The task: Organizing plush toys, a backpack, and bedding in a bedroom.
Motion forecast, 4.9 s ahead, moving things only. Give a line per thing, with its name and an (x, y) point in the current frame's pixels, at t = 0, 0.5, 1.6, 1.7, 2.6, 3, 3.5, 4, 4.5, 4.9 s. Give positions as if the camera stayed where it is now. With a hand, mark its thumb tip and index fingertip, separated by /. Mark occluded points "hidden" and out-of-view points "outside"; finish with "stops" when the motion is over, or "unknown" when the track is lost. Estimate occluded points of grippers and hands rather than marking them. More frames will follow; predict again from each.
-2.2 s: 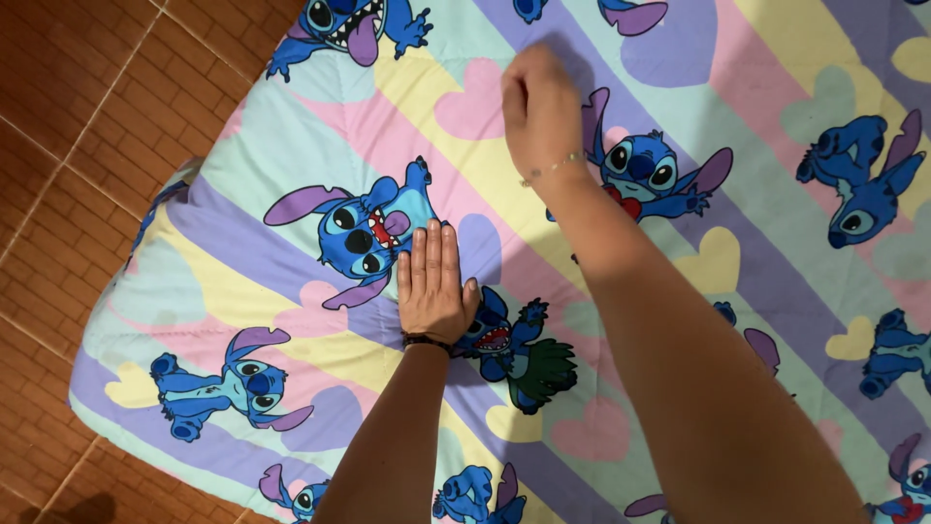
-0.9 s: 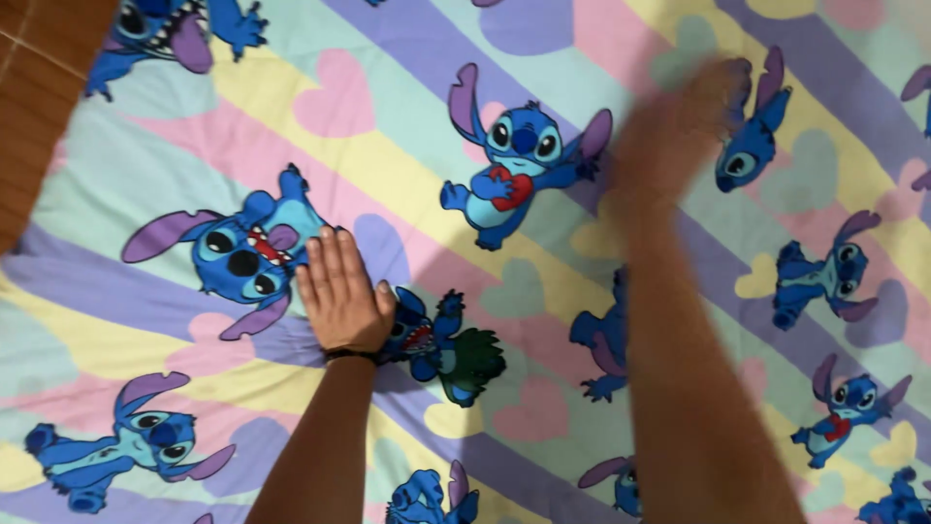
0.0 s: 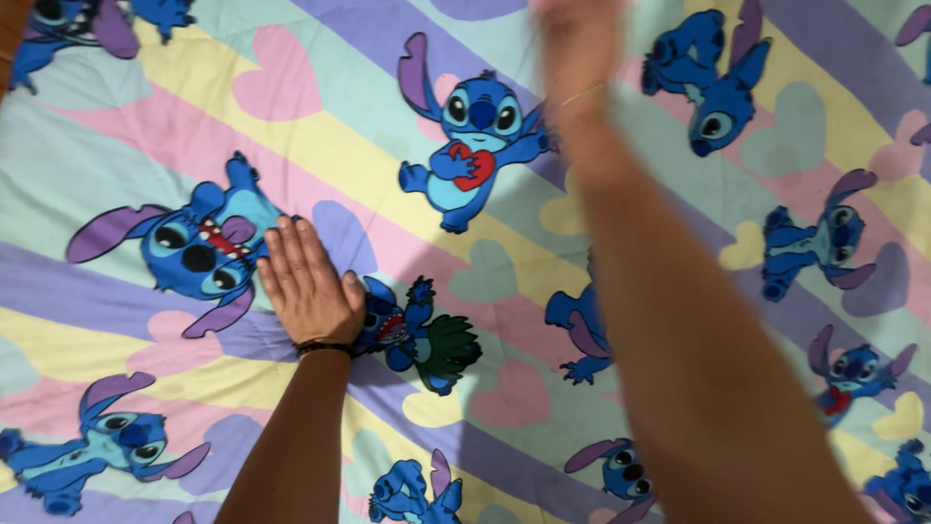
pastel striped Stitch bedspread: (524, 291) (524, 291) (524, 291) (524, 291) (524, 291) (524, 291) (524, 291) (524, 291) (137, 186) (155, 170)
left hand: (347, 270)/(301, 226) (346, 263)/(301, 217) outside outside outside outside outside outside outside outside
right hand: (536, 25)/(540, 21) (581, 249)/(572, 225) outside/(454, 492) outside outside outside outside (94, 508)/(83, 492) outside outside/(19, 476)

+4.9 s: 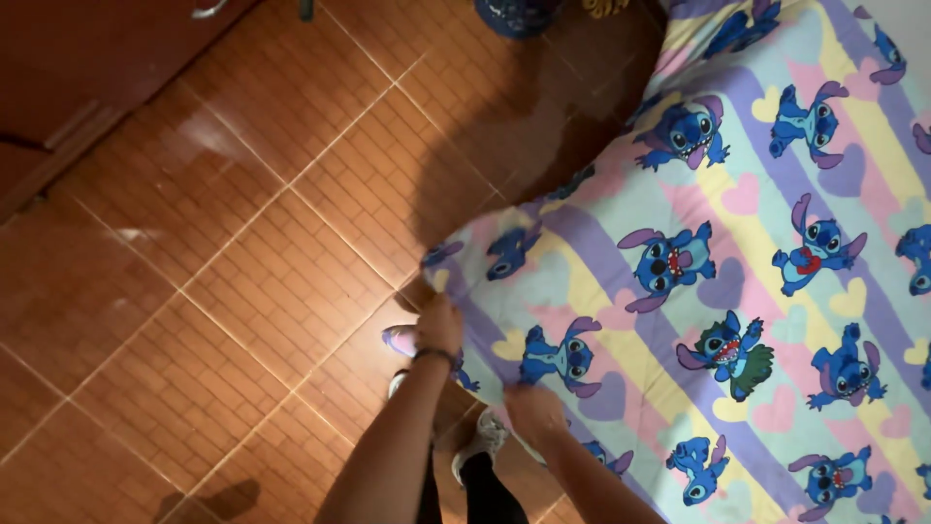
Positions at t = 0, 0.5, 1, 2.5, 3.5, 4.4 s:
pastel striped Stitch bedspread: (735, 306) (732, 313) (724, 271) (806, 172) (809, 158) (819, 110)
left hand: (456, 308)/(450, 307) (434, 290)/(423, 293) (418, 283)/(416, 285) (657, 41)/(631, 56) (728, 54)/(720, 57) (546, 22)/(544, 36)
right hand: (512, 405)/(515, 403) (499, 359)/(503, 357) (508, 279)/(526, 226) (695, 78)/(745, 59) (680, 85)/(726, 72) (659, 109)/(706, 85)

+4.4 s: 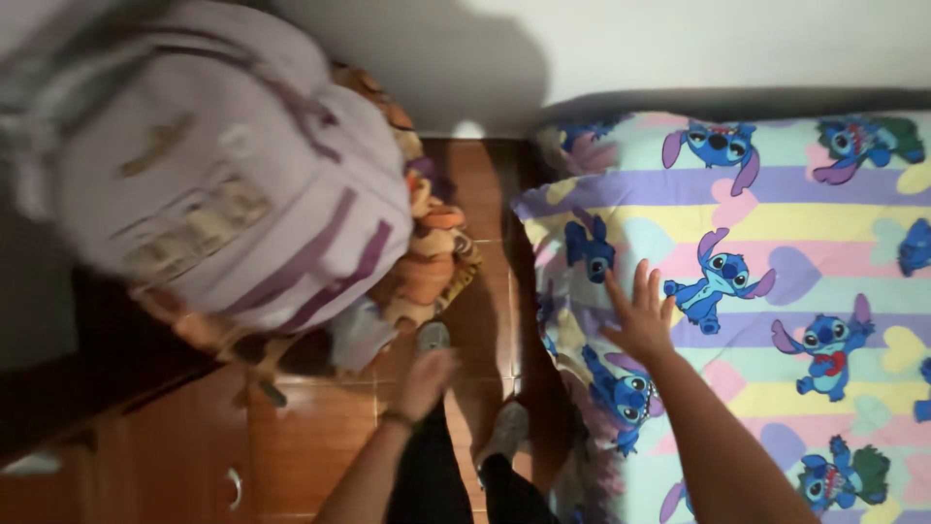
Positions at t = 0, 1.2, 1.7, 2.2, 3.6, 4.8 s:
lilac capybara backpack: (225, 175) (284, 198) (409, 173) (501, 158) (471, 140) (627, 242)
orange capybara print blanket: (429, 255) (460, 313) (394, 345) (407, 321) (337, 299) (337, 299)
small gray sock: (358, 335) (358, 335) (441, 354) (486, 342) (478, 331) (478, 331)
left hand: (447, 359)/(454, 354) (274, 307)/(271, 305) (326, 291)/(323, 282) (364, 252)/(376, 263) (383, 115)/(368, 104) (381, 433)/(378, 412)
right hand: (596, 328)/(611, 270) (468, 214)/(479, 212) (546, 213)/(549, 222) (585, 216)/(585, 221) (579, 43)/outside (849, 46)/(832, 42)

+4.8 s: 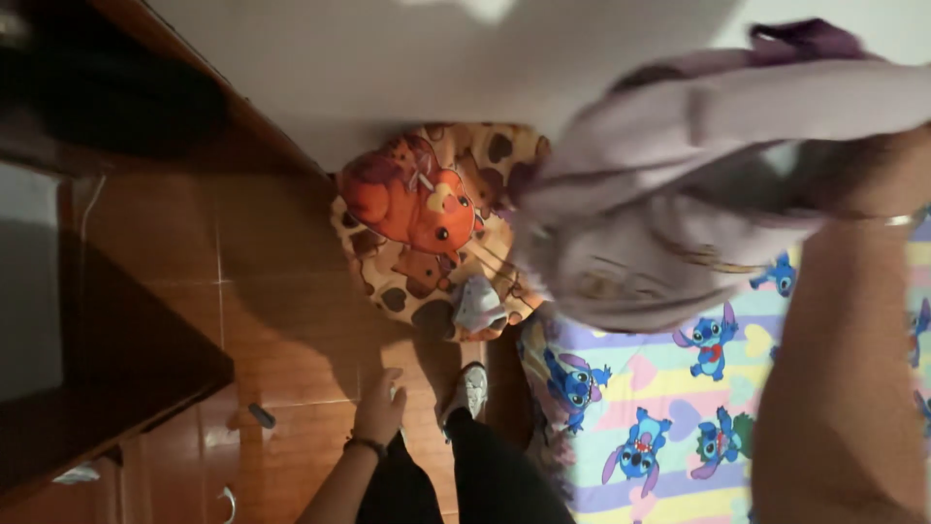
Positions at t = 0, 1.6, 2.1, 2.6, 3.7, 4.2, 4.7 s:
lilac capybara backpack: (684, 196) (713, 193) stops
orange capybara print blanket: (433, 226) (410, 207) (395, 253) (438, 257) (417, 200) (423, 206) (393, 215)
small gray sock: (477, 303) (308, 439) hidden hidden (279, 387) (279, 387) hidden
left hand: (405, 385)/(399, 366) (318, 428)/(295, 433) outside (217, 515)/(201, 479) (311, 256)/(310, 251) (302, 275)/(279, 266) (399, 272)/(401, 229)
right hand: (881, 69)/(866, 67) (510, 214)/(509, 178) (387, 245)/(378, 205) (524, 265)/(529, 256) (568, 247)/(579, 244) (540, 270)/(548, 262) (520, 309)/(513, 300)

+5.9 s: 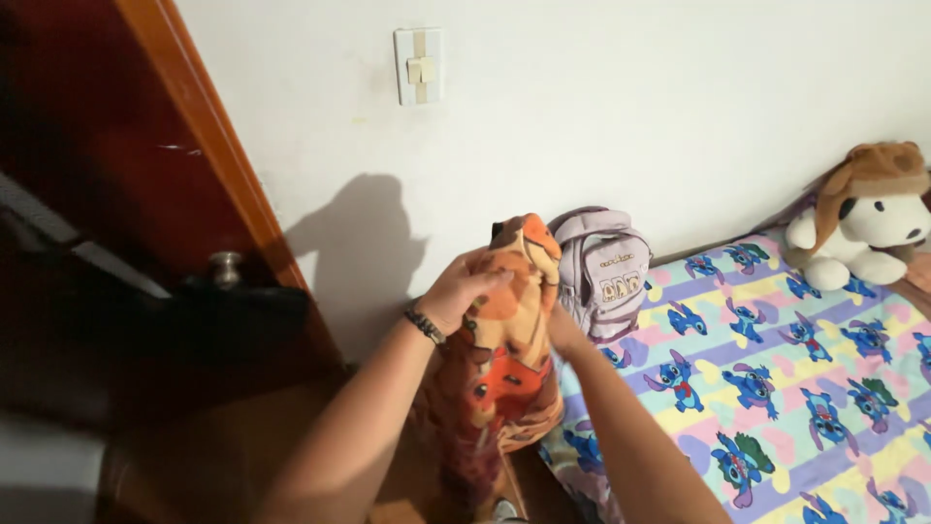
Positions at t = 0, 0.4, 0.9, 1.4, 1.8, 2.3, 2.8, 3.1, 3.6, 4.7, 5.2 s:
orange capybara print blanket: (498, 349) (506, 322) (476, 335) (499, 326) (511, 316) (474, 389) (453, 410) (450, 405) (455, 407) (449, 409) (455, 418)
white, pink and blue Stitch cloth: (476, 395) (476, 395) (476, 395) (476, 395) (476, 395) (476, 395) (476, 395) hidden hidden (361, 292) (560, 391)
left hand: (507, 275)/(516, 257) (488, 287)/(496, 228) (469, 277)/(468, 237) (390, 272)/(377, 262) (300, 235)/(294, 235) (220, 369)/(226, 353) (309, 371)/(307, 370) (308, 363)/(305, 360) (369, 401)/(365, 395) (385, 387)/(385, 391) (369, 354)/(360, 341)
right hand: (523, 314)/(531, 286) (544, 273)/(539, 259) (536, 273)/(525, 256) (633, 288)/(642, 266) (673, 276)/(666, 267) (694, 322)/(678, 308) (572, 323)/(570, 320) (553, 310)/(558, 312) (500, 338)/(496, 325) (430, 292)/(425, 283) unknown

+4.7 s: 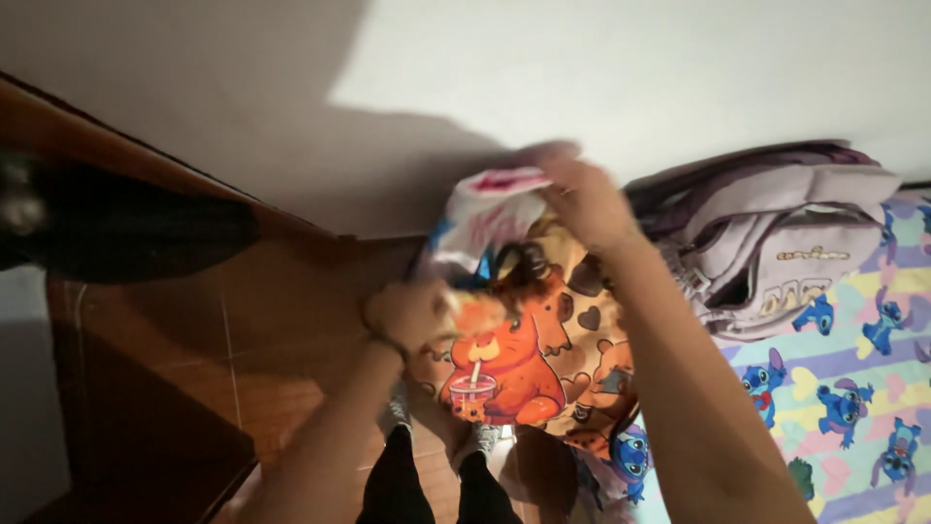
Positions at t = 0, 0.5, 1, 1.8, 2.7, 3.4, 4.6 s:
lilac capybara backpack: (771, 247) (771, 247) (771, 247) (771, 247) (771, 247) (771, 247) (724, 212)
orange capybara print blanket: (524, 342) (503, 329) (494, 323) (507, 298) (527, 290) (524, 290) (474, 304)
white, pink and blue Stitch cloth: (487, 218) (678, 359) (749, 411) (760, 345) stops
left hand: (444, 299)/(439, 299) (408, 231)/(397, 211) (452, 305)/(441, 292) (464, 238)/(453, 203) (446, 198)/(435, 179) (472, 286)/(468, 244) (512, 400)/(512, 364)

